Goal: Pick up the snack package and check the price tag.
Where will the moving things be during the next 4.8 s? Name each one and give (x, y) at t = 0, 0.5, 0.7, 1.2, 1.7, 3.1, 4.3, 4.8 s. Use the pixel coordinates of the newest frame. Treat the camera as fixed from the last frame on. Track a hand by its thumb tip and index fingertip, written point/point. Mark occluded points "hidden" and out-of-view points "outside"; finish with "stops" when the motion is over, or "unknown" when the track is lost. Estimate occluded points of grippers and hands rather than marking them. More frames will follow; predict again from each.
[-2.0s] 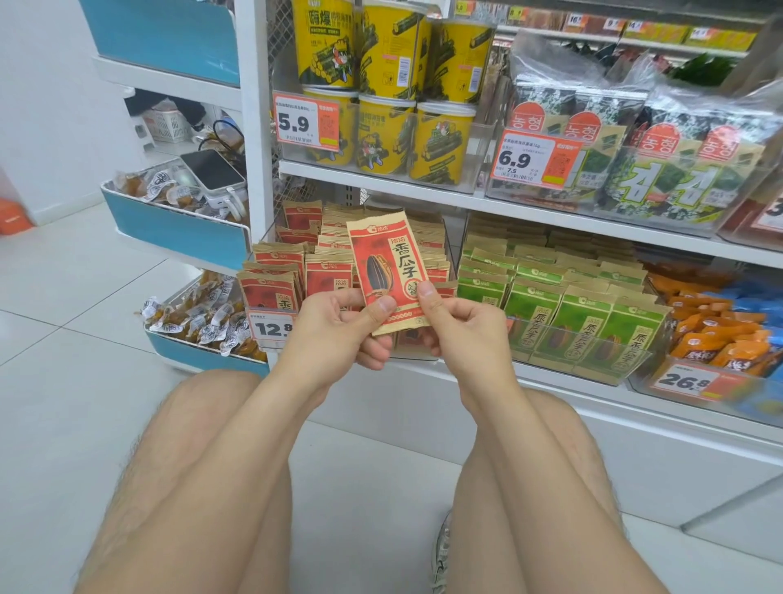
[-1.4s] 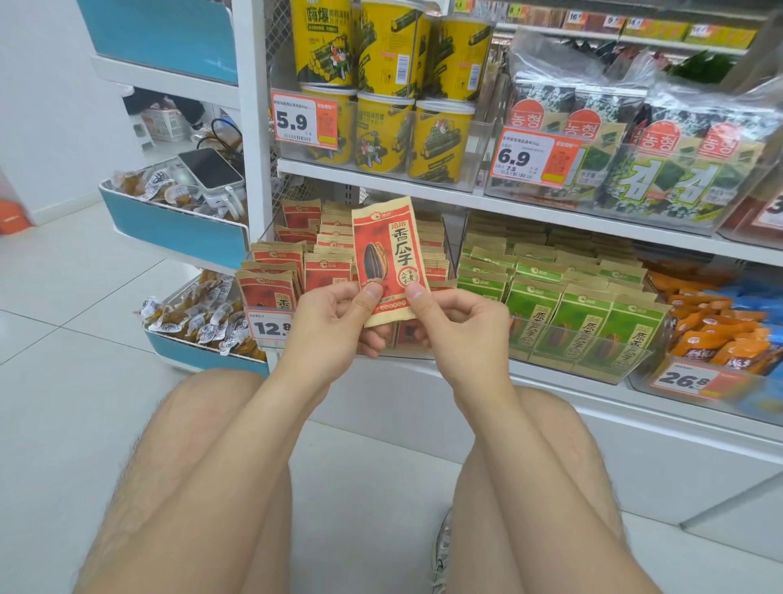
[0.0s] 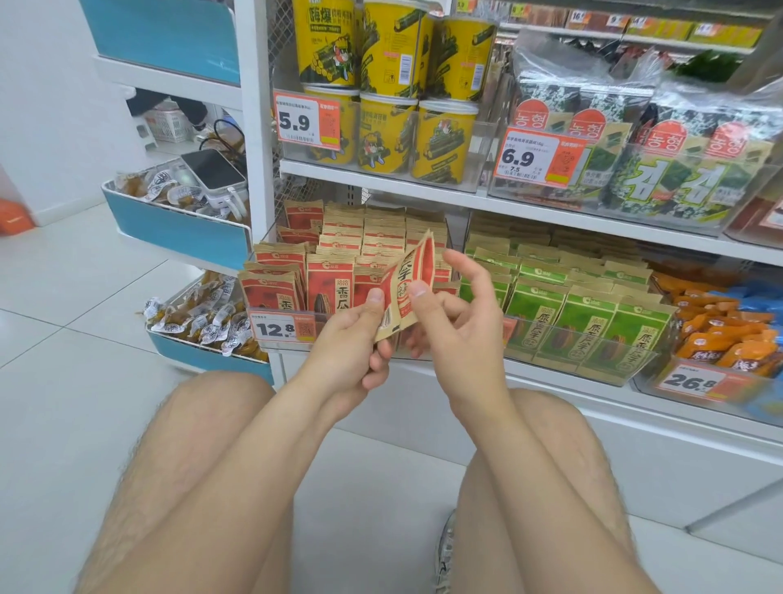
red and tan sunflower seed packet: (405, 287) (412, 304) (416, 300) (407, 302) (376, 346) (349, 277) (314, 291) (314, 299)
red and tan sunflower seed packet: (330, 287) (330, 287) (330, 287) (330, 287) (330, 287) (330, 287) hidden (318, 262)
left hand: (378, 291)/(397, 324) (407, 310)/(411, 299) (417, 320)/(411, 289) (398, 332)/(393, 292) (377, 293)/(365, 287) (307, 286)/(299, 271) (308, 299)/(303, 270) (306, 307)/(314, 293)
right hand: (412, 288)/(443, 256) (410, 305)/(401, 293) (418, 298)/(405, 277) (420, 304)/(407, 276) (374, 348)/(375, 320) (393, 271)/(389, 250) (340, 244)/(331, 245) (340, 260)/(334, 259)

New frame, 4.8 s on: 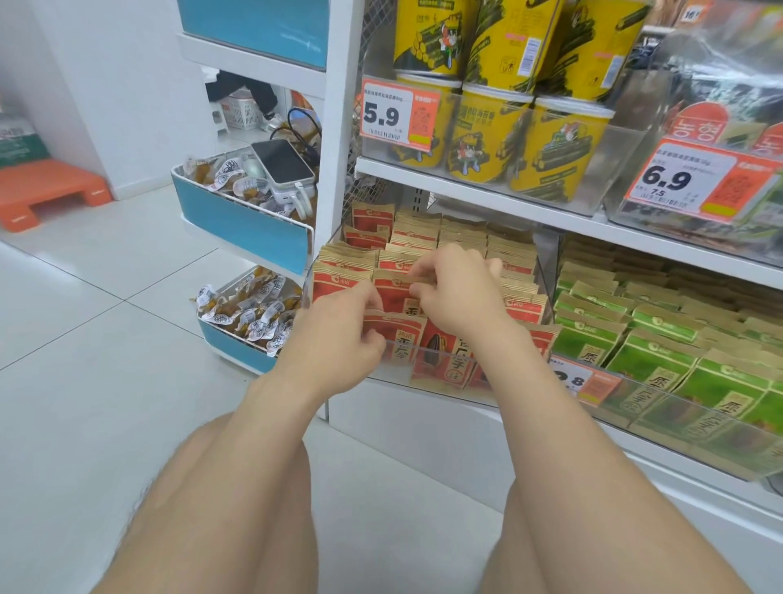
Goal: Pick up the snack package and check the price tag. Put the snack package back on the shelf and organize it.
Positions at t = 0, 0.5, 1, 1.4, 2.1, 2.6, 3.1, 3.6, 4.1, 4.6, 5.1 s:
red and tan sunflower seed packet: (394, 339) (408, 353) stops
red and tan sunflower seed packet: (395, 285) (483, 227) (477, 347) (491, 406) (485, 434) (480, 378) (512, 352) (479, 366) (504, 350) (496, 361) (513, 392)
left hand: (371, 333)/(382, 318) (359, 305)/(380, 291) (435, 291)/(463, 311) (487, 337)/(487, 350) (481, 355)/(487, 370) (466, 336)/(468, 320) (483, 403)/(491, 345) (466, 371)/(477, 338) (469, 359)/(490, 354) (489, 389)/(496, 340) (497, 434)/(512, 348)
right hand: (415, 281)/(407, 278) (533, 210)/(529, 187) (520, 286)/(515, 260) (525, 350)/(513, 356) (505, 388)/(503, 387) (477, 413)/(483, 359) (518, 370)/(508, 390) (489, 404)/(500, 361) (535, 398)/(510, 373) (504, 407)/(510, 393) (512, 393)/(497, 369)

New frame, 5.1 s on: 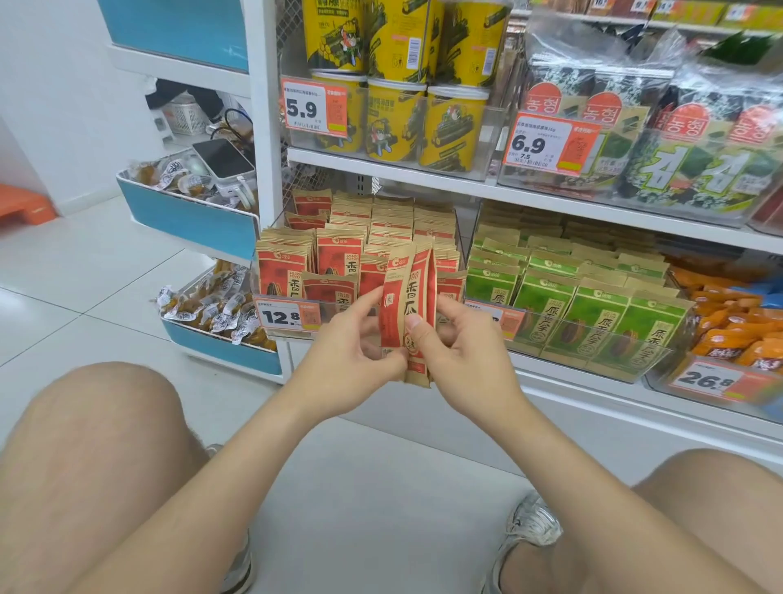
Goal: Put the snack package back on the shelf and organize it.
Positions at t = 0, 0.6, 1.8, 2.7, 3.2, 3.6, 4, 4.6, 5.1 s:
red and tan sunflower seed packet: (409, 312) (412, 334) (401, 366) (384, 366) (367, 357) (375, 365) (390, 374) (375, 358) (360, 308)
left hand: (406, 350)/(412, 284) (410, 343)/(412, 302) (395, 320)/(386, 312) (378, 302)/(397, 310) (331, 288)/(363, 301) (384, 306)/(375, 310) (392, 306)/(403, 312) (361, 292)/(375, 303) (344, 272)/(353, 273)
right hand: (414, 317)/(402, 302) (414, 337)/(412, 320) (420, 319)/(399, 328) (424, 300)/(404, 323) (405, 318)/(383, 335) (400, 325)/(392, 317) (414, 312)/(407, 330) (383, 360)/(379, 327) (373, 347)/(389, 347)

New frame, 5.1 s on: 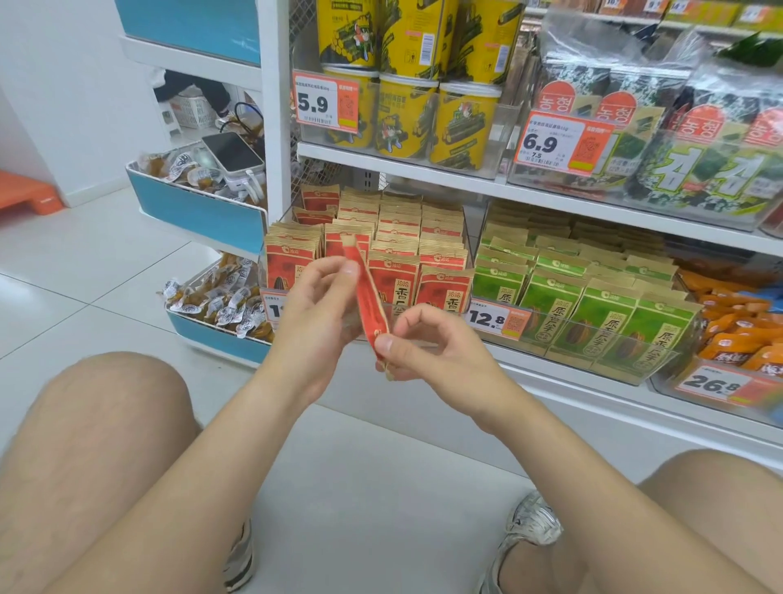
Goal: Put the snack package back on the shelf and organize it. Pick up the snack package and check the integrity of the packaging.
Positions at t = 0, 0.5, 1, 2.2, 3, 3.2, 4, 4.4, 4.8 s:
red and tan sunflower seed packet: (369, 304) (407, 276) (428, 283) (365, 179) (320, 258) (322, 261) (330, 270) stops
red and tan sunflower seed packet: (343, 245) (343, 245) (343, 245) (343, 245) (343, 245) (343, 245) (344, 229) (394, 191) (386, 298)
left hand: (354, 268)/(362, 268) (395, 317)/(398, 273) (411, 313)/(395, 308) (299, 251)/(313, 230) (323, 259)/(320, 248) (327, 271)/(334, 245) (341, 278)/(347, 261) (323, 221)/(326, 242) (380, 242)/(366, 237)
right hand: (382, 342)/(397, 343) (418, 310)/(409, 323) (370, 356)/(437, 280) (395, 222)/(441, 173) (360, 247)/(359, 275) (358, 250)/(365, 276) (359, 210)/(353, 203) (424, 180)/(425, 154) (413, 235)/(418, 230)

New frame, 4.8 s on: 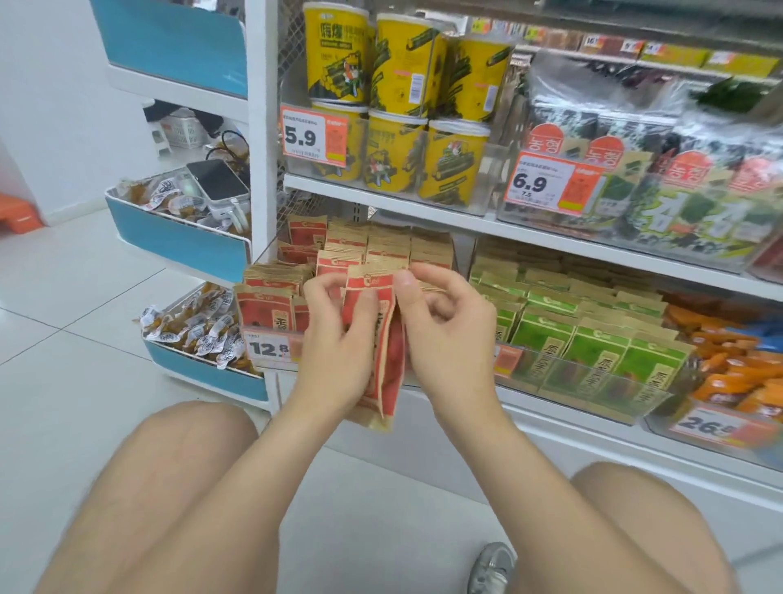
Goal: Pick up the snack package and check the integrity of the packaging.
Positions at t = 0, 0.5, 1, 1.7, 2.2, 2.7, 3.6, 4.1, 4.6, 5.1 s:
red and tan sunflower seed packet: (373, 343) (387, 377) (380, 388) (399, 305) (405, 311) (417, 308) (375, 284) (386, 285) (376, 295) (390, 289)
left hand: (368, 285)/(353, 279) (409, 309)/(403, 325) (387, 323)/(403, 335) (382, 319)/(388, 300) (384, 353)/(396, 308) (395, 332)/(392, 316) (353, 314)/(349, 300) (361, 318)/(357, 299) (352, 319)/(357, 308) (402, 340)/(387, 353)
right hand: (402, 280)/(407, 273) (424, 320)/(408, 331) (413, 333)/(404, 342) (407, 328)/(406, 341) (413, 326)/(405, 348) (387, 342)/(431, 309) (407, 356)/(395, 339) (412, 366)/(397, 350) (409, 339)/(388, 342) (407, 340)/(401, 347)

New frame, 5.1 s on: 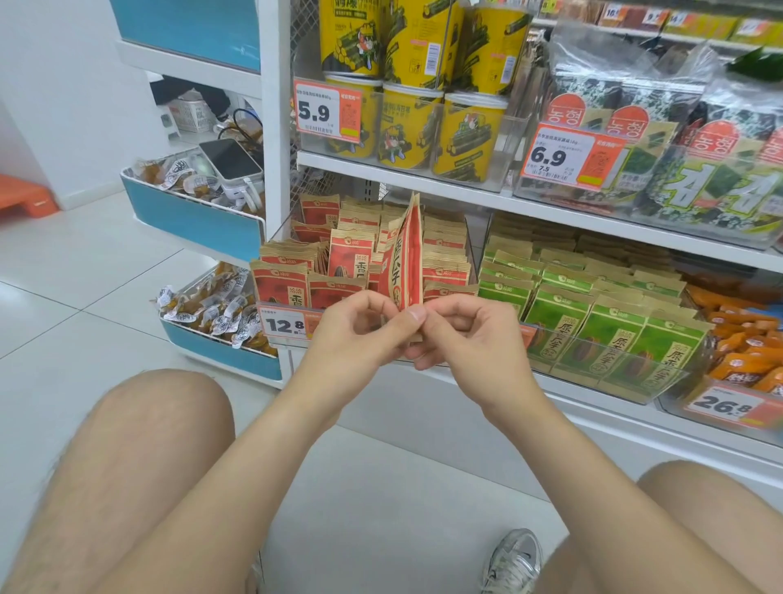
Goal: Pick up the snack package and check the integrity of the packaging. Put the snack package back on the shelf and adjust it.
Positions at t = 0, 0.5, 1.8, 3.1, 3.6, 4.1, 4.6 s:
red and tan sunflower seed packet: (405, 263) (421, 270) (404, 362) (392, 372) (396, 370) (392, 372) (399, 377)
left hand: (417, 312)/(402, 326) (406, 306)/(413, 316) (415, 317)/(416, 335) (385, 318)/(394, 328) (412, 327)/(413, 324) (413, 334)/(386, 314) (406, 331)/(405, 316)
right hand: (422, 313)/(416, 320) (425, 316)/(424, 325) (433, 305)/(416, 319) (407, 324)/(401, 319) (420, 311)/(412, 310) (422, 309)/(408, 312) (427, 307)/(408, 323)

